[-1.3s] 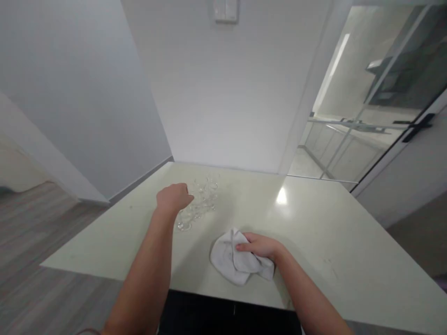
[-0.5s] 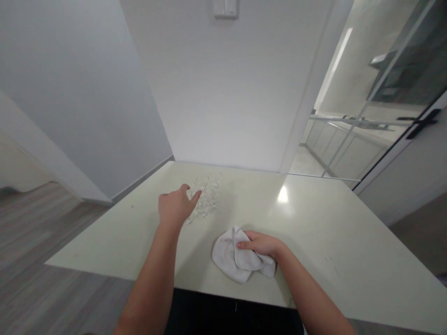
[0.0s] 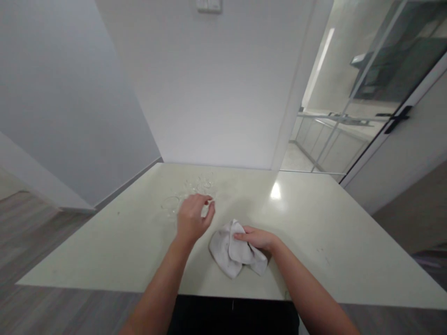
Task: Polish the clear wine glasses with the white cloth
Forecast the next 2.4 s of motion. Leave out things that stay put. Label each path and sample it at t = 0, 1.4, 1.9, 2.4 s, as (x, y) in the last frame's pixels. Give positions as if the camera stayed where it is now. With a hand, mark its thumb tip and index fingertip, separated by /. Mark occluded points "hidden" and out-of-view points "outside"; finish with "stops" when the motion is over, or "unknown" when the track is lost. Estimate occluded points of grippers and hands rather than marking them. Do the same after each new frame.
white cloth: (235, 249) (245, 220) (247, 209) (259, 223)
clear wine glass: (205, 210) (244, 218) (253, 225) (252, 223)
left hand: (214, 204)/(213, 201) (244, 218)/(249, 219) (256, 244)/(264, 246) (254, 228)/(252, 215)
right hand: (234, 237)/(230, 240) (244, 220)/(241, 221) (249, 220)/(246, 218) (249, 213)/(242, 222)

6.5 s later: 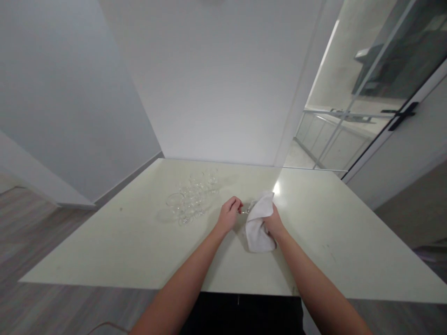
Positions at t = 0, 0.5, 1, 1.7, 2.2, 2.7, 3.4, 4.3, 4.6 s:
white cloth: hidden (258, 226) (256, 227) (256, 224) (255, 225) (254, 234) stops
left hand: (240, 203)/(243, 209) (245, 208)/(243, 211) (251, 215)/(248, 214) (238, 198)/(239, 210) (226, 192)/(227, 205) (231, 197)/(231, 210) stops

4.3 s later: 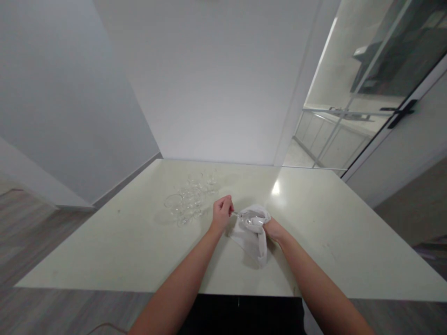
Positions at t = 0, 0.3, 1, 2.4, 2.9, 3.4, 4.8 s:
white cloth: (254, 235) (254, 234) (262, 219) (251, 231) (251, 233) (252, 235) (253, 222)
clear wine glass: (249, 218) (250, 216) (253, 207) (244, 205) (244, 207) (246, 207) (249, 201)
left hand: (231, 197)/(232, 211) (233, 197)/(233, 210) (233, 197)/(237, 209) (246, 205)/(243, 197) (249, 209)/(247, 200) (244, 203)/(247, 200) (245, 198)/(239, 185)
right hand: (249, 223)/(245, 218) (249, 218)/(247, 216) (257, 213)/(250, 209) (245, 225)/(242, 218) unknown

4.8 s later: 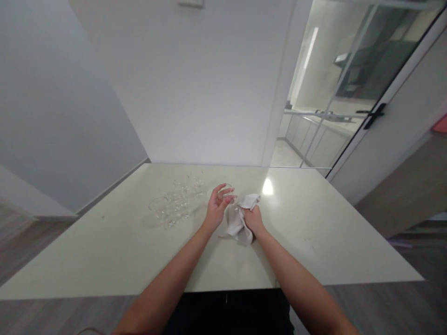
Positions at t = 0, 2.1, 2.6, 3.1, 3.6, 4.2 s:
white cloth: (240, 221) (246, 240) (233, 223) (248, 215) (246, 225) (247, 218)
clear wine glass: (230, 201) (265, 187) stops
clear wine glass: (198, 185) (198, 185) (203, 177) (211, 163) (241, 207) (242, 206)
left hand: (229, 199)/(225, 186) (277, 178)/(263, 168) (209, 182)/(198, 170) (220, 171)/(215, 145) (241, 212)/(247, 194) (238, 201)/(238, 203)
right hand: (242, 205)/(238, 205) (230, 218)/(227, 214) (236, 207)/(231, 212) (255, 194)/(242, 200) (245, 202)/(247, 196) (252, 202)/(254, 199)

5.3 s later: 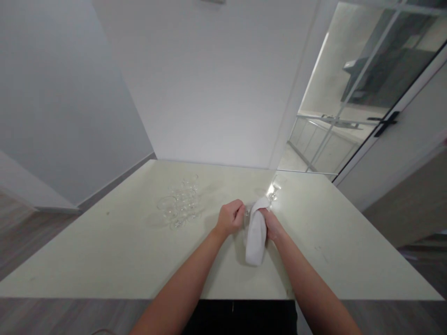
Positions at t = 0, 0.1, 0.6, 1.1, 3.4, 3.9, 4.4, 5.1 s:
clear wine glass: (250, 213) (249, 212) (250, 217) (250, 212) (248, 217) (248, 214) (254, 205) (251, 200)
left hand: (245, 207)/(242, 216) (239, 199)/(239, 211) (253, 217)/(249, 220) (236, 193)/(239, 208) (241, 203)/(241, 209) (232, 192)/(232, 201) (240, 195)/(240, 204) (253, 215)/(251, 212)

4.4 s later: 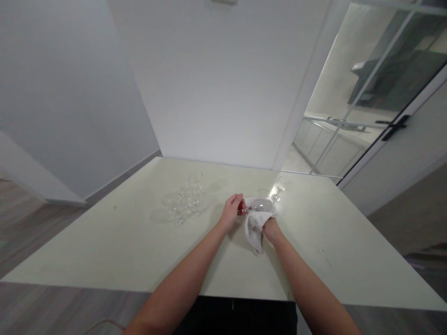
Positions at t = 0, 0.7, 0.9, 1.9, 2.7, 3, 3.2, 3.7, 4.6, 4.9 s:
white cloth: (256, 226) (258, 227) (257, 228) (251, 231) (253, 239) (252, 239) (251, 235) (247, 236) (252, 226) (249, 231)
clear wine glass: (258, 206) (254, 201) (255, 200) (252, 201) (247, 204) (247, 204) (244, 202) (246, 202) (242, 201) (230, 203)
left hand: (244, 195)/(243, 204) (256, 215)/(254, 212) (255, 216)/(255, 214) (252, 203)/(252, 192) (249, 200)/(250, 195) (249, 200)/(247, 195) (244, 196)/(242, 193) (250, 204)/(247, 191) (238, 192)/(240, 190) (222, 187)/(231, 193)
right hand: (253, 214)/(253, 211) (256, 210)/(257, 209) (255, 211)/(257, 209) (250, 217)/(246, 214) (244, 223)/(243, 216) (244, 224)/(242, 217) (247, 218)/(245, 212) (248, 213)/(245, 210) (251, 209)/(247, 206) (248, 215)/(243, 212)

